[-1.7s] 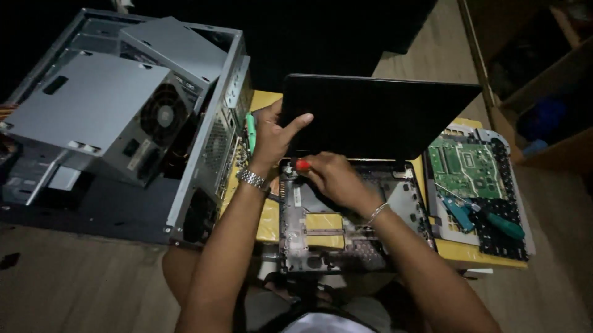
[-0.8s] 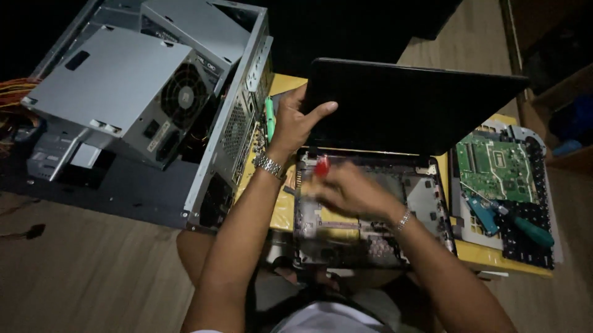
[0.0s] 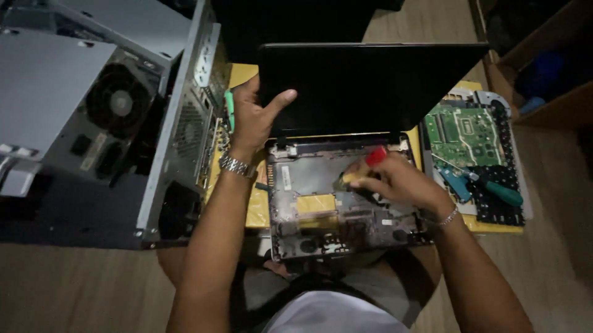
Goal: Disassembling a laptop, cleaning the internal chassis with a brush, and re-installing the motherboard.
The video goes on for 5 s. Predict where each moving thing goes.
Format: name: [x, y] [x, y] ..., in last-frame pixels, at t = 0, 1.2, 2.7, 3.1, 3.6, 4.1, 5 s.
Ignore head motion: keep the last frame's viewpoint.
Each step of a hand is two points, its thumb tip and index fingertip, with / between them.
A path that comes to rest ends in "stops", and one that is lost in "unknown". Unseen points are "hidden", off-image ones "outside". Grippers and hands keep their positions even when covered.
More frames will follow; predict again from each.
paintbrush with red-tipped wooden handle: [359, 170] [486, 262] [437, 255] [436, 251] [448, 245] [406, 241] [396, 238]
left hand: [296, 92]/[287, 78] [281, 91]/[275, 84] [286, 90]/[285, 89] [289, 87]/[280, 97] [291, 89]/[285, 71] [290, 87]/[284, 73] [274, 86]/[272, 81]
right hand: [360, 187]/[357, 183] [474, 265]/[471, 258] [426, 247]/[429, 251] [428, 243]/[423, 246] [433, 240]/[434, 250] [400, 248]/[407, 252] [398, 247]/[401, 240]

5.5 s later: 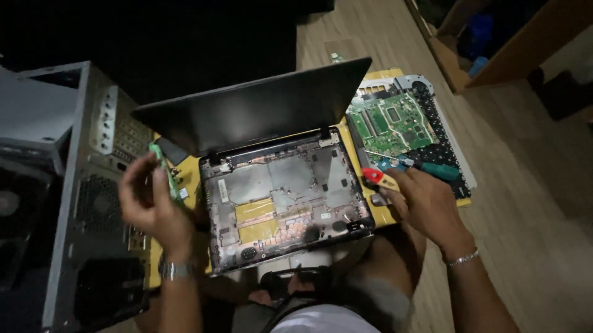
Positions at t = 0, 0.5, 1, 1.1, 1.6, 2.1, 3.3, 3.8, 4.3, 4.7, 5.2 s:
green laptop motherboard: [390, 124] [390, 124] [389, 125] [389, 125] [394, 115] [399, 116] [326, 228] [251, 213] [272, 222] [268, 230] [268, 218]
left hand: [161, 169]/[147, 157] [284, 242]/[280, 225] [298, 245]/[294, 231] [297, 246]/[294, 232] [296, 248]/[292, 237] [294, 248]/[292, 237] [276, 241]/[267, 220] [202, 219]/[194, 204] [214, 248]/[198, 218] [213, 244]/[208, 223] [223, 232]/[213, 218]
right hand: [386, 192]/[391, 170] [421, 167]/[430, 154] [401, 146]/[435, 124] [401, 146]/[432, 127] [429, 110]/[428, 110] [432, 116]/[435, 115] [331, 285]/[328, 278] [300, 302]/[288, 291] [359, 236]/[339, 228] [339, 253]/[331, 234] [343, 249]/[341, 229]

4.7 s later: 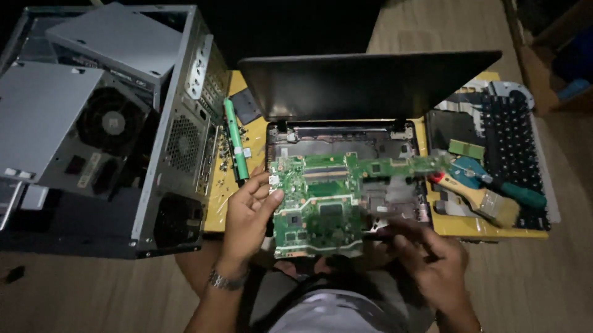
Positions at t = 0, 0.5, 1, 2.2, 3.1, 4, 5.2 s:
green laptop motherboard: [322, 201] [322, 190] [322, 188] [327, 190] stops
left hand: [279, 197]/[275, 177] [286, 189]/[278, 174] [281, 179]/[275, 168] [247, 168]/[247, 162] [251, 163]/[248, 161] [248, 165]/[256, 165] [255, 174]/[261, 173]
right hand: [398, 243]/[394, 224] [402, 242]/[406, 221] [396, 242]/[392, 226] [378, 227]/[375, 222] [354, 237]/[356, 226] [362, 242]/[361, 231] [364, 237]/[366, 231]

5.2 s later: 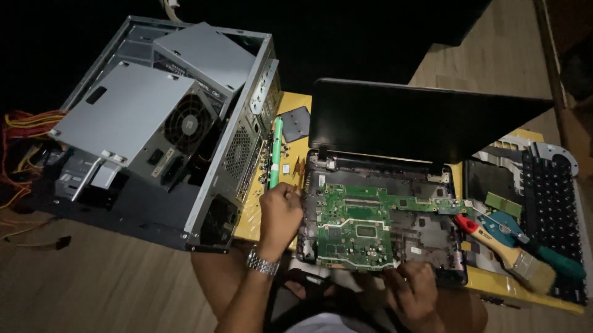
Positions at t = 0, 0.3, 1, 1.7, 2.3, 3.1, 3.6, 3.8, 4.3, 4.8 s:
green laptop motherboard: [359, 223] [359, 223] [359, 223] [359, 223] [359, 223] [349, 220] [349, 216] [350, 216] [343, 211] [342, 213]
copper heatsink: [298, 176] [296, 176] [293, 174] [281, 184] [298, 185] [343, 217] [305, 208] [308, 211] [308, 210] [303, 212]
left hand: [292, 196]/[297, 196] [291, 199]/[296, 198] [286, 189]/[295, 185] [275, 200]/[276, 192] [292, 204]/[293, 196] [332, 234]/[335, 227] [295, 221]/[296, 218] [295, 227]/[301, 224] [297, 227]/[302, 227] [291, 228]/[296, 220]
right hand: [386, 273]/[390, 268] [385, 276]/[387, 269] [388, 276]/[390, 271] [383, 276]/[386, 268] [370, 278]/[378, 265] [450, 229]/[454, 210] [421, 212]/[411, 190] [421, 209]/[413, 190] [407, 201]/[403, 184] [425, 206]/[428, 191]

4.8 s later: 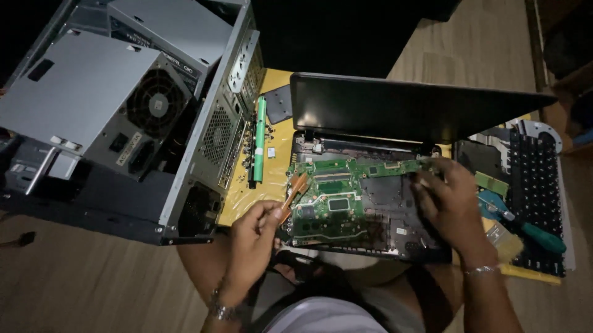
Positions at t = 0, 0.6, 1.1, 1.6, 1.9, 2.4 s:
copper heatsink: [291, 198] [303, 182] [326, 204] stops
left hand: [279, 215]/[284, 207] [288, 197]/[294, 187] [307, 232]/[299, 194] [296, 233]/[294, 196] [294, 237]/[292, 202] [300, 241]/[294, 207]
right hand: [418, 188]/[421, 173] [370, 209]/[370, 195] [351, 210]/[358, 184] [346, 218]/[345, 188] [352, 223]/[342, 193] [352, 220]/[344, 193]

